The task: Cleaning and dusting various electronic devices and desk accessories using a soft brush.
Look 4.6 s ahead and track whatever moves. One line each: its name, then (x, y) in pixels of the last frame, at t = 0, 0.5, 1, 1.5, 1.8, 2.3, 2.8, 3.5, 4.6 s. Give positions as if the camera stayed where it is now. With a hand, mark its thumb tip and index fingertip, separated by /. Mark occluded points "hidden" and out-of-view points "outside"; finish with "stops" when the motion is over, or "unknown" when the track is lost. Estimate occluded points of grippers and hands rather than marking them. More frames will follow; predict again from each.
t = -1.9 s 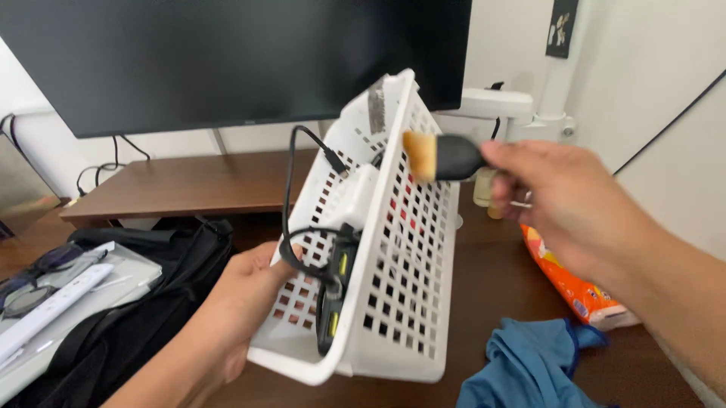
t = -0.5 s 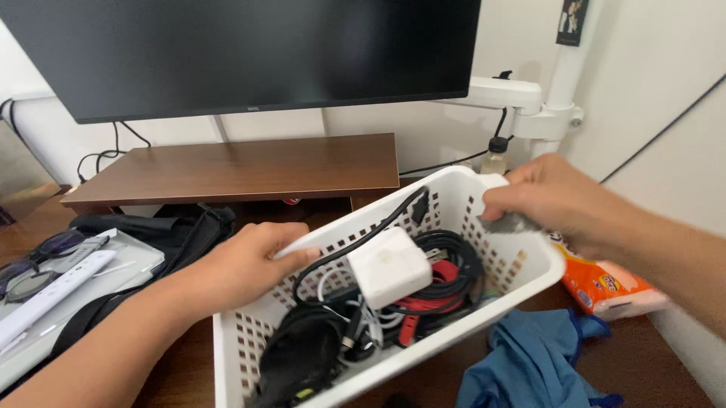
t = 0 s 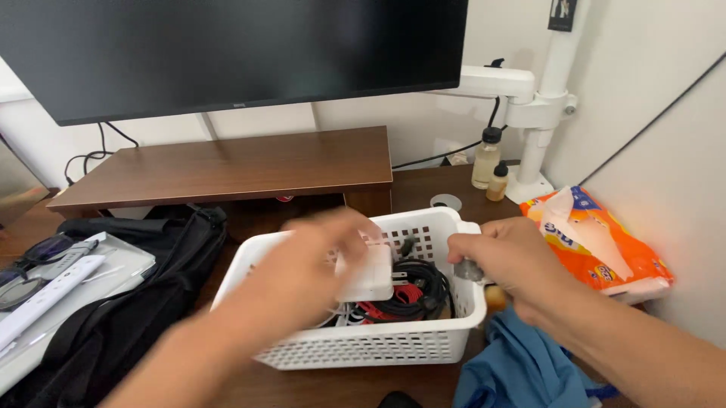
white plastic basket of chargers: (357, 289) (329, 273) (312, 246) (313, 249) (317, 261) (323, 276) (326, 298) (333, 306) (331, 313)
black-handled dusting brush: (495, 295) (462, 268) (450, 191) (443, 251) (423, 242) (444, 255) (455, 275) hidden (403, 307)
left hand: (388, 257)/(383, 250) (452, 288)/(422, 276) (386, 181)/(355, 230) (383, 191)/(354, 240) (388, 215)/(356, 255) (373, 252)/(356, 266) (374, 316)/(357, 313) outside/(325, 386) (353, 271)/(354, 272)
right hand: (454, 250)/(465, 262) (428, 230)/(451, 242) (467, 176)/(449, 182) (464, 249)/(462, 254) (439, 230)/(436, 236) (465, 245)/(459, 249) (463, 254)/(453, 253) (385, 278)/(403, 292) (399, 286)/(401, 301)

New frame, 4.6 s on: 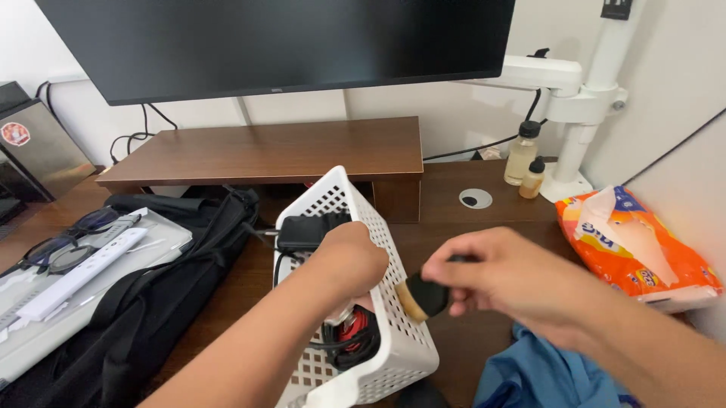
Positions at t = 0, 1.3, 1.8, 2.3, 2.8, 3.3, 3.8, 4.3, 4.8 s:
black-handled dusting brush: (428, 294) (434, 285) (405, 248) (392, 231) (390, 227) (384, 229) (392, 227) (389, 213) (409, 215)
left hand: (376, 257)/(377, 258) (355, 232)/(353, 258) (354, 231)/(353, 259) (365, 236)/(358, 261) (374, 260)/(360, 264) (371, 277)/(353, 269) (371, 254)/(352, 231) (355, 237)/(345, 231) (374, 254)/(368, 256)
right hand: (425, 272)/(425, 288) (454, 269)/(467, 286) (429, 234)/(433, 248) (421, 220)/(421, 232) (421, 210)/(426, 221) (406, 215)/(408, 228) (411, 208)/(414, 222) (425, 207)/(416, 217) (444, 212)/(444, 225)

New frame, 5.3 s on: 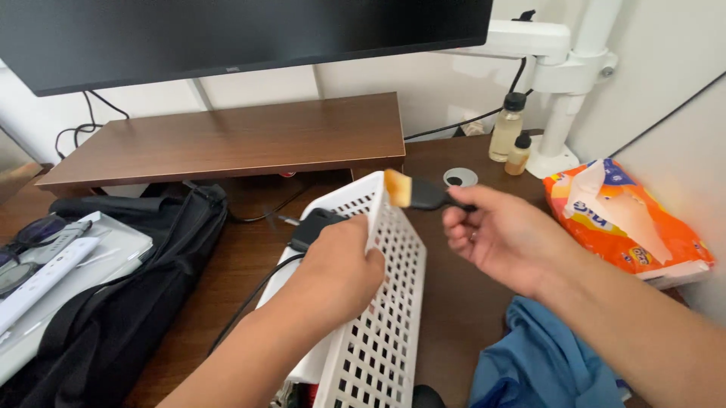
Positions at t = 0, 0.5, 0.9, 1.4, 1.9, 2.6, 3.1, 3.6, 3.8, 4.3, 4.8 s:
white plastic basket of chargers: (346, 300) (334, 307) (306, 304) (310, 306) (305, 307) (292, 299) (456, 275) (539, 264) (523, 249) (523, 228) (465, 197)
black-handled dusting brush: (425, 194) (459, 197) (457, 282) (463, 288) (454, 239) (465, 273) (655, 279) outside (725, 289) (688, 302) (563, 277)
left hand: (378, 250)/(370, 246) (382, 278)/(376, 273) (367, 309)/(375, 297) (447, 329)/(431, 298) (435, 327)/(436, 316) (416, 314)/(414, 301) (525, 369)/(552, 357) (527, 335)/(536, 330) (496, 301)/(505, 302) (452, 243)/(459, 244) (409, 213)/(407, 171)
right hand: (462, 195)/(462, 206) (493, 193)/(494, 204) (476, 262)/(471, 272) (474, 260)/(467, 275) (477, 227)/(491, 244) (483, 249)/(478, 262) (588, 215)/(578, 233) (636, 255)/(667, 277) (615, 262)/(636, 269) (598, 246)/(614, 264) (520, 232)/(524, 228)

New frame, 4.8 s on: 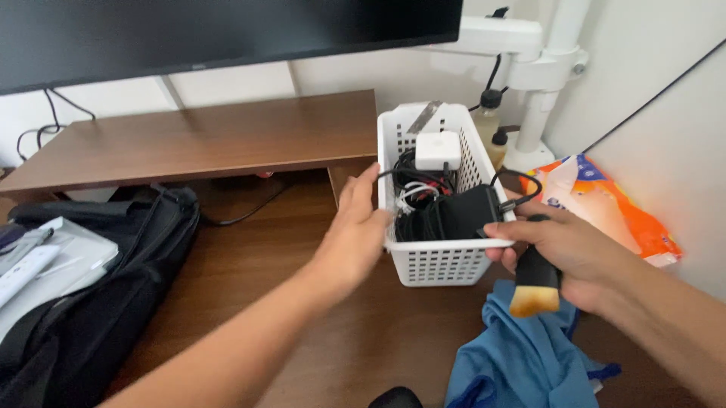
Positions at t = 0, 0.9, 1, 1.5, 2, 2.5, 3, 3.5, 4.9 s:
white plastic basket of chargers: (440, 195) (439, 192) (439, 192) (439, 192) (439, 192) (436, 189) (439, 178) (426, 145) (429, 152)
black-handled dusting brush: (537, 272) (585, 277) (594, 279) (543, 163) (544, 189) hidden hidden hidden hidden
black charger cable: (388, 175) (372, 190) (364, 201) (416, 102) (427, 182) (416, 123) stops
orange tissue pack: (601, 210) (601, 210) (601, 210) (601, 210) (601, 210) (601, 210) (601, 210) (601, 210) (551, 179)
left hand: (385, 213)/(382, 170) (372, 202)/(363, 211) (360, 214)/(365, 228) (411, 110)/(403, 117) (402, 195)/(405, 190) (443, 237)/(395, 175) (440, 229)/(402, 167) (430, 182)/(394, 138) (402, 217)/(404, 157)
right hand: (495, 229)/(499, 224) (520, 178)/(501, 162) (523, 174)/(504, 165) (498, 163)/(502, 162) (502, 196)/(509, 192) (473, 233)/(490, 192) (480, 235)/(488, 180) (465, 189)/(463, 137) (552, 255)/(557, 218)

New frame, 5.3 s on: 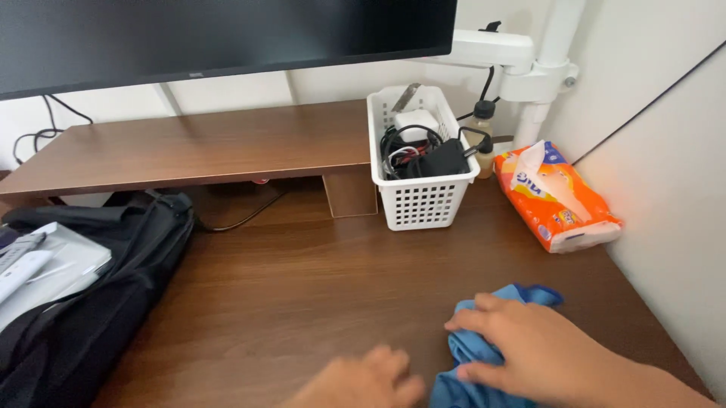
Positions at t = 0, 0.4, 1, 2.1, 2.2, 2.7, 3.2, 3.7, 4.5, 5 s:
black-handled dusting brush: hidden (551, 361) (552, 249) (512, 164) (506, 155) (455, 155) (426, 184) (442, 143) (468, 122) (454, 155)
black earbud case: hidden (381, 286) (446, 248) (403, 190) (406, 184) (405, 199) (425, 218) (409, 204) (404, 204) (404, 216)
left hand: (396, 400)/(403, 386) (389, 269)/(393, 257) (399, 212)/(445, 216) (367, 168)/(418, 158) (367, 159)/(418, 156) (350, 166)/(409, 158) (385, 174)/(424, 168) (379, 167)/(412, 175) (351, 178)/(405, 170) (381, 176)/(391, 169)
right hand: (459, 385)/(448, 332) (454, 298)/(446, 285) (521, 179)/(527, 197) (551, 159)/(535, 137) (542, 142)/(523, 126) (484, 171)/(476, 154) (465, 139)/(465, 127) (482, 108)/(465, 110) (494, 100)/(493, 97) (470, 130)/(467, 139)

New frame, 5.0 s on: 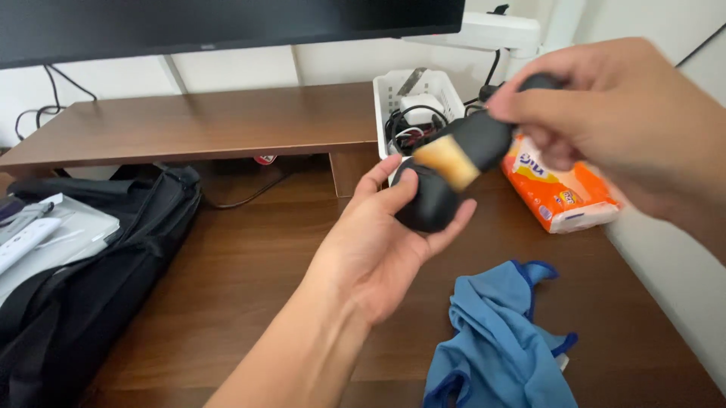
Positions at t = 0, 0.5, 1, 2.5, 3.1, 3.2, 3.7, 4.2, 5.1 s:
black-handled dusting brush: (479, 138) (500, 142) (523, 170) (544, 237) (558, 234) (555, 229) (549, 178) (467, 125) (462, 132)
black earbud case: (427, 198) (420, 197) (417, 173) (434, 171) (443, 189) (447, 186) (433, 183) (446, 183) (423, 175)
left hand: (402, 158)/(411, 152) (420, 203)/(414, 167) (408, 176)/(412, 161) (436, 196)/(418, 154) (433, 206)/(430, 166) (436, 207)/(433, 165) (423, 194)/(411, 185) (440, 193)/(428, 162) (430, 179)/(393, 160)
right hand: (498, 112)/(492, 122) (525, 122)/(520, 126) (525, 112)/(524, 101) (455, 170)/(436, 177) (466, 194)/(452, 164) (479, 159)/(465, 179) (548, 146)/(518, 147) (475, 99)/(468, 79) (473, 133)/(475, 120)

